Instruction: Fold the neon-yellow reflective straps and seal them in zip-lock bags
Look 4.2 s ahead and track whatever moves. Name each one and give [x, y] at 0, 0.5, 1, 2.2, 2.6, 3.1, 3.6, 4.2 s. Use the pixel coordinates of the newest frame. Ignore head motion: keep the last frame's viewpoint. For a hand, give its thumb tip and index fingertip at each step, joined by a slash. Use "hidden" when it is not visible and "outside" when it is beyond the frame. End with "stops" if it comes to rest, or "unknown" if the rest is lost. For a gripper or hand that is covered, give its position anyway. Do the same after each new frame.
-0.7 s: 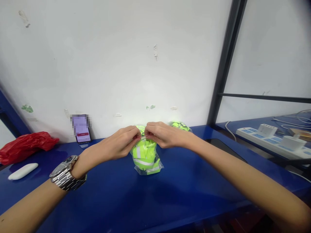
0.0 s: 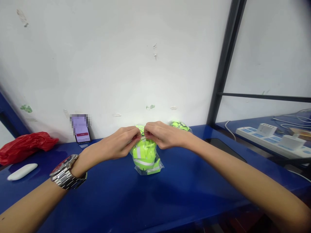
zip-lock bag of neon-yellow straps: [146, 157] [145, 157] [146, 156] [140, 161] [99, 164] [99, 147] [106, 137] [104, 138]
neon-yellow reflective strap with black buckle: hidden hidden hidden [124, 134] [124, 134] [120, 137] [126, 150] [134, 150]
clear zip-lock bag: hidden hidden hidden [123, 135] [123, 135] [119, 138] [124, 151] [134, 151]
left hand: [139, 140]/[137, 143] [142, 138]/[139, 142] [139, 137]/[136, 141] [138, 162]/[140, 144] [96, 177]/[107, 165] [97, 157]/[103, 149] [108, 146]/[109, 136] [135, 166]/[132, 174]
right hand: [150, 137]/[150, 140] [148, 137]/[149, 140] [154, 135]/[149, 136] [151, 142]/[147, 144] [136, 143]/[137, 144] [127, 143]/[123, 142] [138, 167]/[140, 166] [139, 172]/[144, 175]

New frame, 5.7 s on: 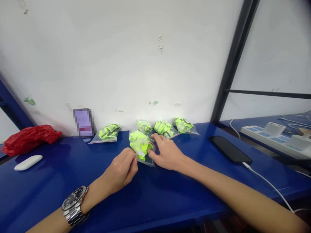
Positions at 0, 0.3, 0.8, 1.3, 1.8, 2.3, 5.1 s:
neon-yellow reflective strap with black buckle: [140, 144] [145, 145] [137, 152] [133, 154] [131, 161] [139, 142] [154, 146]
clear zip-lock bag: [141, 147] [145, 145] [139, 151] [134, 155] [123, 163] [108, 151] hidden
left hand: [135, 160]/[136, 165] [124, 142]/[125, 140] [120, 140]/[121, 148] [114, 139]/[115, 150] [113, 143]/[113, 154] [95, 139]/[99, 146] [132, 159]/[137, 146]
right hand: [153, 147]/[152, 141] [155, 138]/[154, 141] [151, 145]/[155, 147] [152, 151]/[147, 156] [138, 169]/[133, 159] [155, 147]/[151, 139] [164, 144]/[159, 133]

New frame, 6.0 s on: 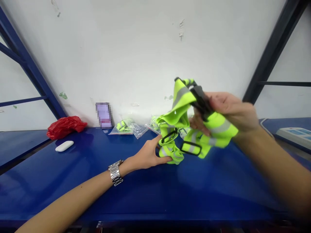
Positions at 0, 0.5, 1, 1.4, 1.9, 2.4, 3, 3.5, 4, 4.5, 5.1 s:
neon-yellow reflective strap with black buckle: [187, 123] [170, 111] [162, 134] [159, 135] stops
left hand: [174, 162]/[173, 144] [154, 100]/[155, 100] [153, 119]/[156, 115] [160, 157]/[161, 144] [156, 156]/[160, 144] [162, 157]/[161, 143] [159, 157]/[156, 140] [154, 152]/[151, 136] [156, 154]/[153, 136] [157, 156]/[156, 138] [159, 158]/[158, 139]
right hand: [209, 101]/[197, 111] [181, 102]/[184, 108] [166, 142]/[174, 146] [166, 150]/[166, 147] [167, 153]/[165, 146] [166, 152]/[164, 146] [171, 156]/[166, 140] [173, 148]/[171, 134] [171, 151]/[168, 137] [171, 154]/[167, 139] [169, 156]/[164, 140]

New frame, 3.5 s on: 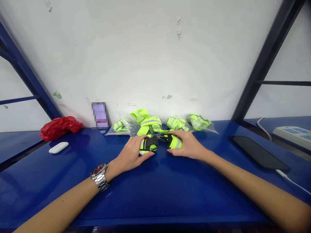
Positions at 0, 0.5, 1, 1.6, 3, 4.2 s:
left hand: [151, 153]/[147, 136] [152, 155]/[149, 136] [153, 158]/[152, 138] [155, 160]/[154, 139] [150, 133]/[157, 133] [152, 142]/[151, 141]
right hand: [170, 149]/[168, 134] [167, 152]/[165, 137] [168, 155]/[163, 139] [166, 157]/[161, 140] [165, 152]/[169, 143] [169, 144]/[162, 133]

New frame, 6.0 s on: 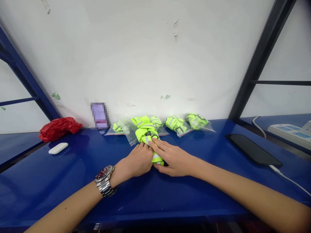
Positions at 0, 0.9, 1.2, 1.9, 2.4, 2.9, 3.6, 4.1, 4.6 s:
neon-yellow reflective strap with black buckle: [149, 139] [150, 140] [151, 141] [150, 146] [149, 144] [152, 149] [156, 147] [157, 147] [159, 148]
left hand: [151, 157]/[157, 149] [152, 166]/[155, 156] [152, 168]/[156, 153] [151, 153]/[150, 156] [149, 153]/[149, 149] [150, 153]/[150, 148] [154, 151]/[154, 150] [143, 161]/[153, 150] [153, 159]/[151, 159]
right hand: [157, 167]/[149, 143] [158, 169]/[150, 145] [158, 165]/[150, 149] [156, 150]/[160, 157] [157, 158]/[154, 154] [155, 157]/[156, 153] [154, 172]/[156, 153] [161, 163]/[161, 155] [160, 171]/[160, 156]

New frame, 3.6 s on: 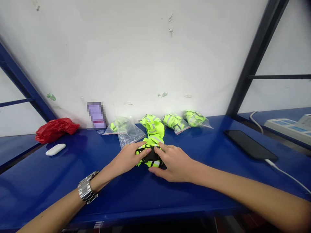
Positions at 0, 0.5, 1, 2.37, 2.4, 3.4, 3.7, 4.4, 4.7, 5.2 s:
neon-yellow reflective strap with black buckle: [153, 146] [154, 146] [156, 147] [156, 151] [156, 151] [159, 149] [156, 149] [158, 154] [160, 156] [163, 156]
left hand: [150, 150]/[151, 149] [139, 160]/[150, 149] [149, 159]/[148, 158] [147, 143]/[146, 146] [147, 144]/[146, 147] [160, 148]/[151, 149] [159, 143]/[150, 150] [158, 143]/[149, 138] [161, 149]/[164, 143] [164, 179]/[161, 142]
right hand: [150, 172]/[153, 152] [158, 162]/[158, 154] [157, 170]/[158, 155] [160, 162]/[161, 147] [160, 162]/[161, 147] [162, 143]/[165, 154] [158, 151]/[158, 140] [160, 166]/[161, 153] [162, 167]/[161, 154] [163, 162]/[169, 158]

